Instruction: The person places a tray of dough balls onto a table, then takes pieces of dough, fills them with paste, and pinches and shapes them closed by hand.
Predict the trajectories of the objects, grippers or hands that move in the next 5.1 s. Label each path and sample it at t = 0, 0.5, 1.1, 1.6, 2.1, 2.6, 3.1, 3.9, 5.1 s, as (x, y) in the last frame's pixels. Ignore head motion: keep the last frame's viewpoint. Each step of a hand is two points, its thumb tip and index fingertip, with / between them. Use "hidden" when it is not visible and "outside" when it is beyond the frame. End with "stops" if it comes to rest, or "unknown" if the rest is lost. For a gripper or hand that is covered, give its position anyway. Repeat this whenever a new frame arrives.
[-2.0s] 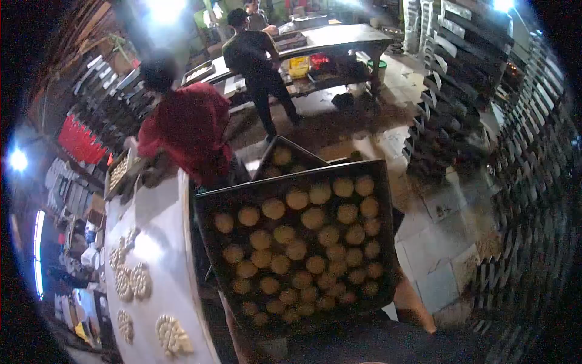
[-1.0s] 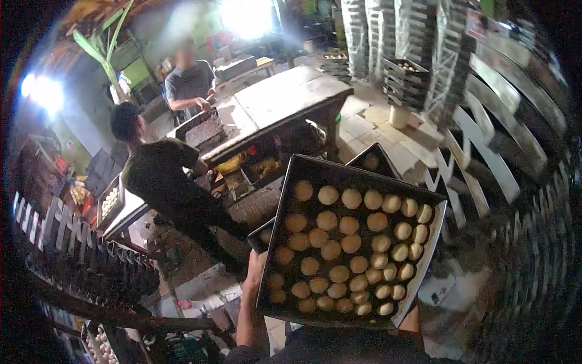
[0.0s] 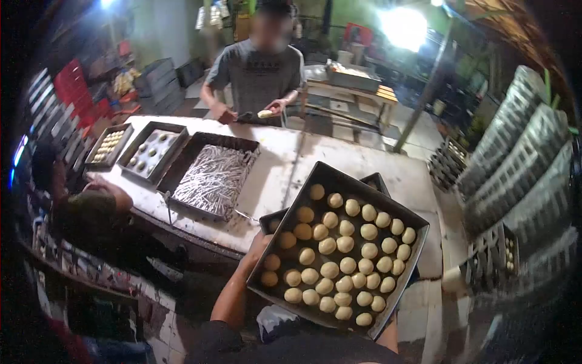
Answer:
stack of metal trays with dough balls: (338, 250) (322, 175) (316, 160) stops
dark baking tray with round marks: hidden hidden hidden hidden hidden hidden hidden (461, 240) (411, 202)
dough ball: hidden hidden hidden hidden hidden hidden hidden (353, 172) (250, 347)
left hand: (272, 234)/(275, 229) (261, 171)/(257, 175) (257, 165)/(253, 170) (258, 222)/(259, 220) (274, 274)/(267, 271) (332, 330)/(333, 330) (356, 281)/(350, 277) (355, 169)/(350, 171) (251, 343)/(245, 340)
right hand: (388, 275)/(381, 272) (371, 202)/(365, 203) (367, 172)/(355, 177) (381, 304)/(375, 310) outside unknown

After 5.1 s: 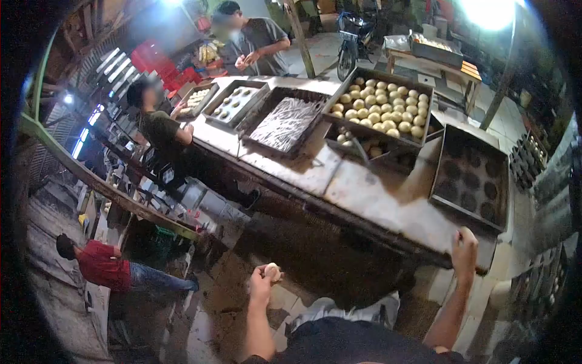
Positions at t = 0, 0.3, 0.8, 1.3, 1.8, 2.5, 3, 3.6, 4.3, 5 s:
small metal spatula: hidden (309, 158) (309, 158) (303, 119) (303, 132) (301, 129) (298, 151) (316, 154) stops
dough ball: (272, 272) (275, 252) (246, 211) (255, 174) (225, 132) (265, 140) (263, 138) (249, 174) (345, 232) (356, 208)
left hand: (275, 267)/(271, 264) (267, 247)/(273, 246) (239, 205)/(245, 205) (250, 165)/(256, 169) (226, 126)/(228, 129) (261, 130)/(266, 135) (253, 133)/(263, 132) (237, 173)/(250, 164) (344, 233)/(351, 216) (351, 195)/(355, 205)
right hand: (456, 232)/(457, 237) (277, 255)/(280, 250) (293, 163)/(298, 156) (305, 117)/(304, 114) (298, 126)/(301, 127) (294, 123)/(295, 122) (298, 146)/(301, 145) (243, 175)/(246, 160) (349, 239)/(356, 224) (355, 204)/(357, 197)

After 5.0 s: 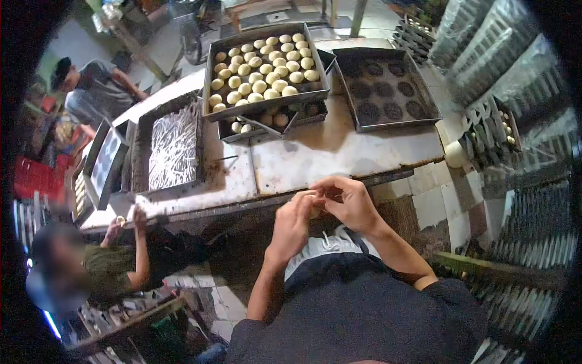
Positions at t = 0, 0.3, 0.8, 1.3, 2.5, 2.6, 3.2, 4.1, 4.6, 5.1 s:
small metal spatula: (226, 158) (226, 158) (226, 158) hidden (211, 166) (204, 167) (181, 109) (176, 153) hidden hidden
dough ball: (316, 200) (334, 152) (353, 99) (359, 91) stops
dough ball: (289, 91) (289, 91) (289, 91) (295, 78) (195, 255) (197, 253) (158, 202) (167, 160) (185, 180) (213, 239)
left hand: (306, 195)/(314, 199) (320, 177)/(324, 185) (339, 90)/(332, 73) (300, 79)/(297, 75) (183, 252)/(188, 248) (184, 247)/(189, 244) (142, 198)/(149, 197) (145, 162)/(153, 156) (170, 176)/(173, 169) (191, 259)/(181, 247)
right hand: (318, 203)/(314, 194) (320, 182)/(322, 170) (359, 100)/(359, 89) (350, 132)/(349, 121) (214, 163)/(211, 157) (205, 165)/(202, 159) (180, 120)/(181, 118) (181, 153)/(179, 151) (174, 172)/(169, 165) (197, 256)/(195, 246)

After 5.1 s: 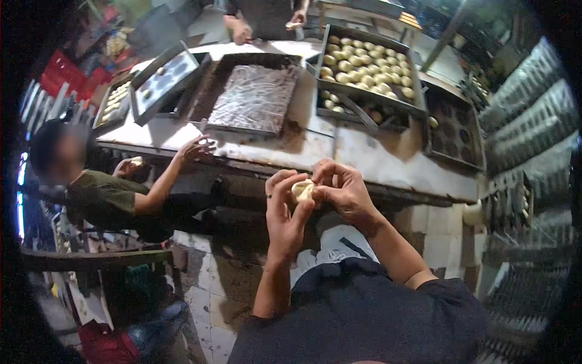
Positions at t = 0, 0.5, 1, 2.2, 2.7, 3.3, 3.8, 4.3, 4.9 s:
small metal spatula: hidden hidden hidden hidden hidden (312, 122) (293, 75) (274, 88) (288, 111)
dough ball: (303, 190) (373, 196) (423, 200) (450, 129) stops
dough ball: hidden hidden (457, 100) (407, 97) (357, 186) (278, 156) (212, 94) (256, 101) (265, 102)
left hand: (308, 193)/(299, 177) (429, 218)/(429, 201) (463, 179)/(459, 186) (406, 99)/(400, 96) (359, 184)/(356, 178) (273, 152)/(281, 152) (207, 93)/(212, 92) (248, 88)/(255, 91) (271, 100)/(266, 95)
right hand: (311, 193)/(311, 182) (426, 222)/(429, 213) (460, 185)/(458, 177) (442, 198)/(441, 195) (461, 212)/(459, 209) (309, 144)/(309, 144) (296, 82)/(298, 79) (280, 86)/(281, 86) (297, 111)/(294, 106)

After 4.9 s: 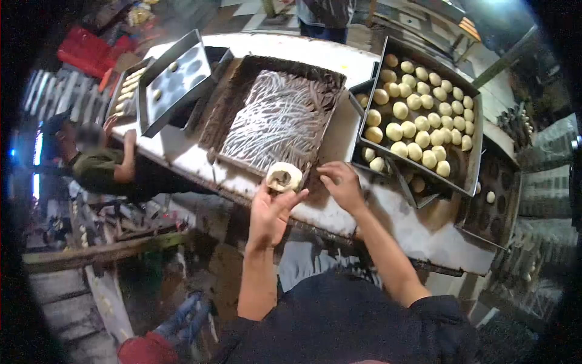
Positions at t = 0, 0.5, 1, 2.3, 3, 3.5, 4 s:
small metal spatula: (316, 170) (338, 181) (338, 181) hidden hidden hidden hidden
dough ball: (284, 177) (317, 277) hidden hidden (502, 204) stops
dough ball: hidden hidden hidden hidden (462, 138) (470, 207) (428, 335)
left hand: (290, 192)/(286, 170) (323, 294)/(323, 281) (359, 344)/(368, 338) (501, 305)/(509, 293) (459, 149)/(465, 136) (476, 203)/(474, 198) (428, 328)/(427, 325)
right hand: (326, 179)/(323, 170) (341, 314)/(340, 309) (365, 354)/(368, 352) (496, 299)/(491, 285) (491, 218)/(495, 212) (443, 310)/(445, 306) (431, 344)/(442, 335)

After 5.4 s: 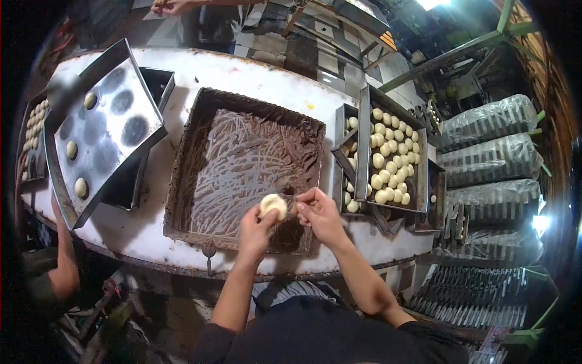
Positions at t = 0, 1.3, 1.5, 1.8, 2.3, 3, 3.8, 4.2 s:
small metal spatula: (291, 199) (318, 215) (318, 215) (318, 215) (318, 215) hidden hidden hidden
dough ball: (273, 207) (360, 305) (364, 314) (360, 325) hidden hidden (417, 214) (417, 214)
dough ball: hidden hidden hidden hidden hidden hidden (425, 187) (439, 255)
left hand: (272, 209)/(274, 205) (386, 320)/(385, 314) (388, 337)/(385, 332) (382, 344)/(382, 337) (432, 314)/(429, 310) (448, 277)/(448, 272) (423, 190)/(423, 185) (443, 255)/(436, 255)
right hand: (299, 204)/(299, 203) (396, 327)/(398, 325) (391, 334)/(390, 329) (389, 349)/(390, 345) (431, 317)/(433, 316) (446, 275)/(440, 269) (426, 251)/(427, 247) (429, 276)/(429, 274)

